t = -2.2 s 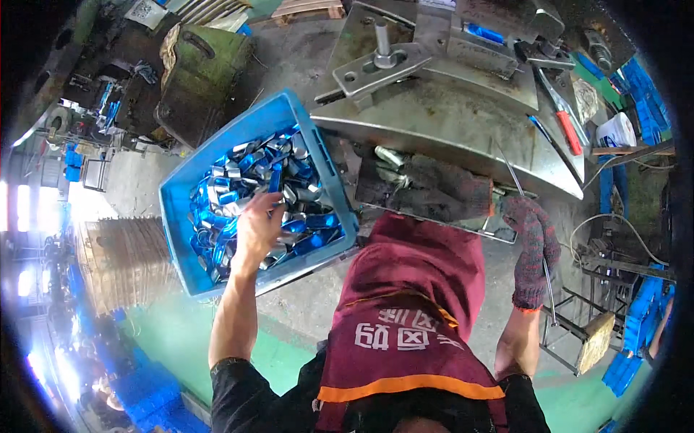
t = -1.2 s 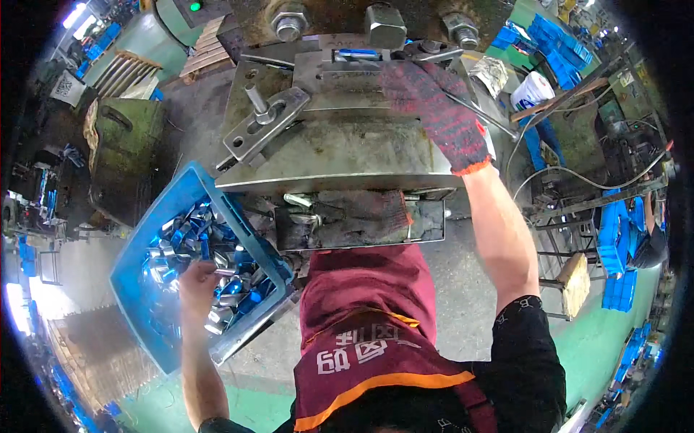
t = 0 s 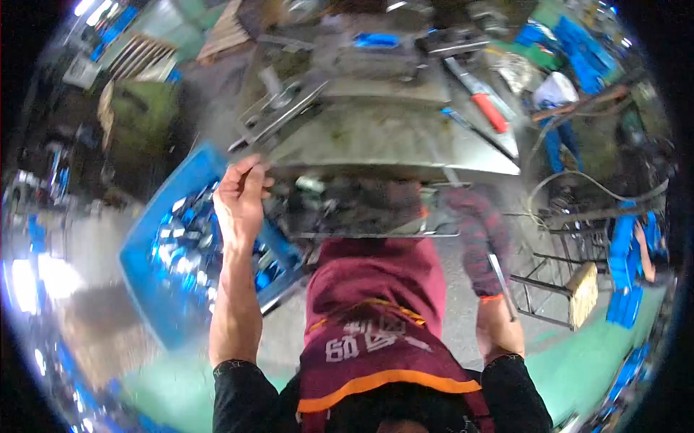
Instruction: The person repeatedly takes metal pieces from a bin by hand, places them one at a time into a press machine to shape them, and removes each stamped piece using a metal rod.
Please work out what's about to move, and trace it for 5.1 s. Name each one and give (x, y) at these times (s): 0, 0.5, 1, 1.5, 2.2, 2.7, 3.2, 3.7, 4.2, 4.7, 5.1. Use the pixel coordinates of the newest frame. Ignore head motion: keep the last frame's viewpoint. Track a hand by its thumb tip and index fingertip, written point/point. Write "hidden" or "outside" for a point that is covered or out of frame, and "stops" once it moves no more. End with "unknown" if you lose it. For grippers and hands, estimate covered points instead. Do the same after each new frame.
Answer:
thin metal rod: (481, 233) (474, 232) (482, 166) (451, 108) (478, 216) (485, 233) (480, 236) (491, 239) (478, 114) (450, 159) (477, 207)
blue-coated metal piece: hidden hidden hidden (239, 249) (376, 41) (380, 39) (380, 39) (380, 39) (380, 39) hidden hidden
left hand: (257, 169)/(257, 158) (259, 243)/(263, 231) (252, 244)/(258, 236) (222, 244)/(222, 240) (352, 50)/(346, 46) (223, 221)/(222, 211) (271, 259)/(265, 253) (225, 255)/(231, 240) (201, 256)/(206, 244) (196, 251)/(200, 235) (244, 193)/(237, 178)
right hand: (470, 224)/(459, 198) (472, 238)/(464, 213) (474, 159)/(458, 138) (421, 78)/(411, 61) (468, 206)/(457, 184) (479, 225)/(467, 199) (479, 241)/(469, 214) (488, 237)/(483, 213) (452, 93)/(436, 78) (435, 143)/(428, 120) (461, 203)/(453, 180)

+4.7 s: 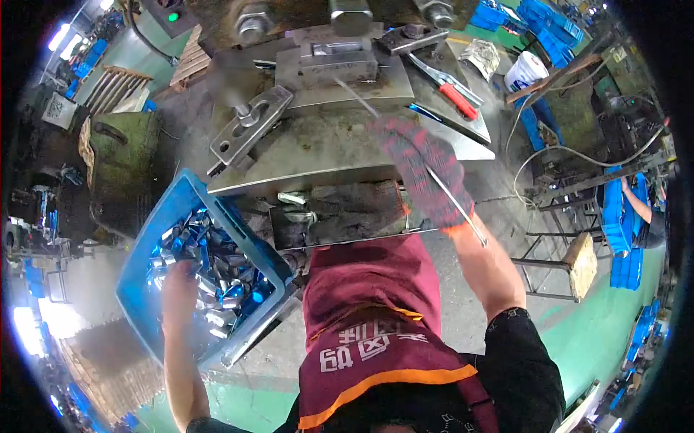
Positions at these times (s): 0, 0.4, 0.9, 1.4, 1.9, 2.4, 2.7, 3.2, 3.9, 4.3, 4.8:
thin metal rod: (415, 154) (450, 197) (462, 206) (405, 203) (293, 246) (334, 233) (335, 237) (326, 256) (333, 255) (460, 165) (436, 68)
blue-coated metal piece: hidden (236, 216) (328, 50) (334, 48) stops
left hand: (188, 278)/(189, 263) (225, 216)/(217, 203) (300, 63)/(293, 58) (421, 324)/(423, 304) (528, 402)/(531, 362) outside/(559, 391) (567, 432)/(570, 405) outside/(576, 395) (501, 416)/(531, 374) (190, 277)/(186, 275) (209, 301)/(205, 298)
right hand: (398, 141)/(388, 120) (434, 195)/(422, 174) (451, 202)/(438, 183) (378, 192)/(360, 188) (281, 244)/(276, 237) (309, 237)/(301, 228) (312, 239)/(303, 232) (312, 255)/(307, 243) (354, 250)/(342, 241) (443, 156)/(422, 143) (395, 50)/(382, 48)

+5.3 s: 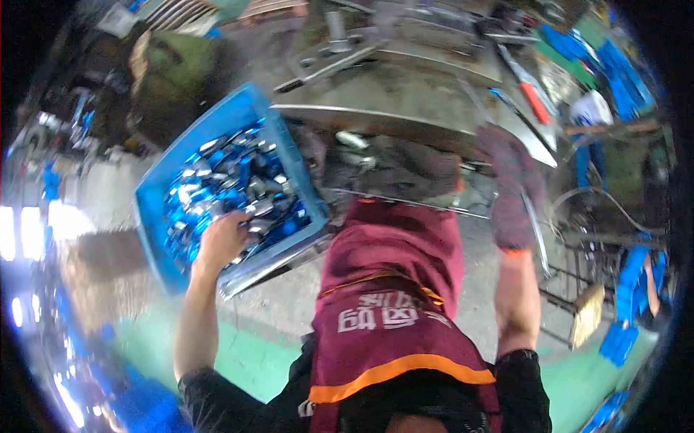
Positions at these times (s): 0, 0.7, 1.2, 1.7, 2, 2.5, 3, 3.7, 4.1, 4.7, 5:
thin metal rod: (516, 173) (510, 210) (517, 212) (523, 225) (521, 220) (516, 222) (524, 226) (515, 238) (507, 227) (521, 224) (509, 232)
blue-coated metal piece: hidden hidden hidden hidden hidden hidden hidden (439, 25) (442, 11) stops
left hand: (244, 229)/(243, 219) (233, 178)/(250, 163) (230, 193)/(239, 184) (245, 174)/(243, 169) (265, 148)/(253, 156) (268, 144)/(259, 149) (252, 139)/(251, 146) (417, 29)/(413, 30) (365, 70)/(364, 62) (270, 175)/(268, 167) (282, 189)/(278, 174)
right hand: (510, 160)/(500, 133) (510, 210)/(501, 189) (514, 213)/(506, 193) (518, 214)/(507, 193) (521, 216)/(512, 197) (517, 221)/(506, 201) (524, 224)/(513, 205) (510, 230)/(504, 211) (501, 219)/(491, 204) (518, 217)/(508, 198) (509, 228)/(499, 210)

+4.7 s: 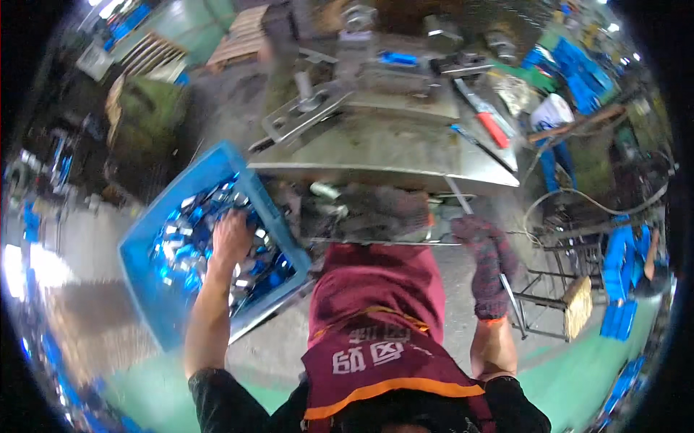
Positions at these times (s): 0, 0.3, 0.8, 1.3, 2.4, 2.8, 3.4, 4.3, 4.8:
thin metal rod: (491, 251) (482, 259) (502, 262) (487, 252) (479, 169) (478, 179) (479, 243) (488, 219) (476, 106)
blue-coated metal piece: hidden hidden hidden hidden (379, 91) (400, 58) (400, 58) hidden hidden
blue-coated metal piece: hidden hidden hidden hidden hidden hidden hidden (220, 238) (281, 184)
left hand: (251, 227)/(248, 220) (263, 239)/(258, 224) (229, 214)/(228, 208) (235, 264)/(234, 247) (361, 99)/(355, 99) (346, 110)/(341, 104) (227, 209)/(221, 199) (227, 253)/(220, 243) (259, 187)/(262, 190)
right hand: (488, 245)/(477, 229) (481, 256)/(471, 240) (499, 256)/(488, 241) (490, 253)/(480, 232) (460, 157)/(455, 141) (463, 170)/(455, 147) (474, 234)/(464, 212) (474, 199)/(459, 182) (452, 87)/(443, 77)

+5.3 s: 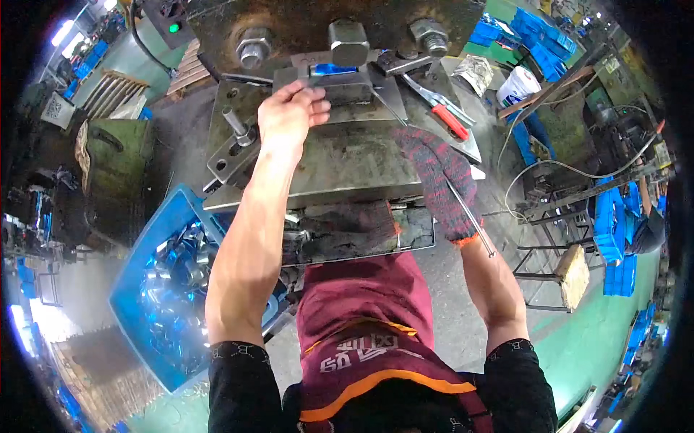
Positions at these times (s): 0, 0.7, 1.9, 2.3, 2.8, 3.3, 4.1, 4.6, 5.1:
thin metal rod: (438, 167) (471, 222) (419, 162) (437, 225) (448, 234) (443, 211) (453, 241) (462, 216) (418, 107)
blue-coated metal piece: hidden hidden hidden hidden (314, 107) (333, 66) (333, 66) hidden hidden
left hand: (307, 90)/(304, 86) (246, 299)/(241, 292) (193, 317)/(185, 295) (182, 305)/(184, 301) (290, 116)/(283, 112) (281, 149)/(279, 138) (222, 265)/(220, 255) (200, 276)/(198, 261) (211, 236)/(210, 232)
right hand: (415, 156)/(408, 134) (465, 214)/(451, 190) (399, 136)/(384, 121) (422, 202)/(416, 184) (438, 225)/(425, 210) (435, 203)/(417, 182) (435, 238)/(430, 221) (452, 204)/(435, 185) (388, 93)/(374, 77)

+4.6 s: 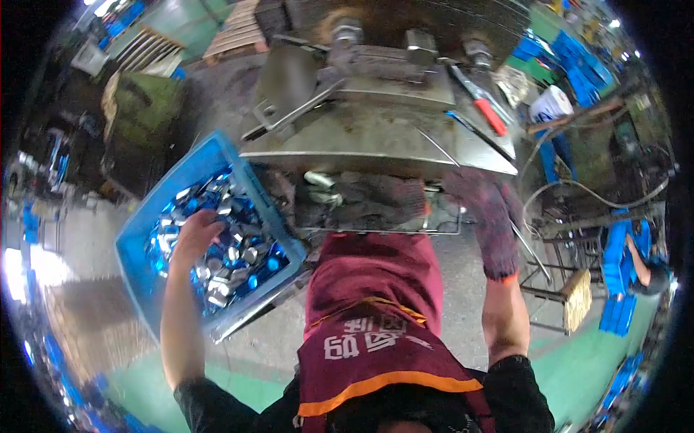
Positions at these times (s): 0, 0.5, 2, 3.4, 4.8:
thin metal rod: (493, 201) (467, 93) (484, 204) (470, 211) (481, 220)
left hand: (217, 231)/(217, 217) (242, 185)/(241, 182) (232, 251)/(234, 248) (204, 224)/(202, 223) (224, 226)/(221, 218)
right hand: (487, 187)/(471, 169) (441, 76)/(430, 60) (483, 199)/(468, 176) (450, 211)/(445, 193) (478, 215)/(466, 192)

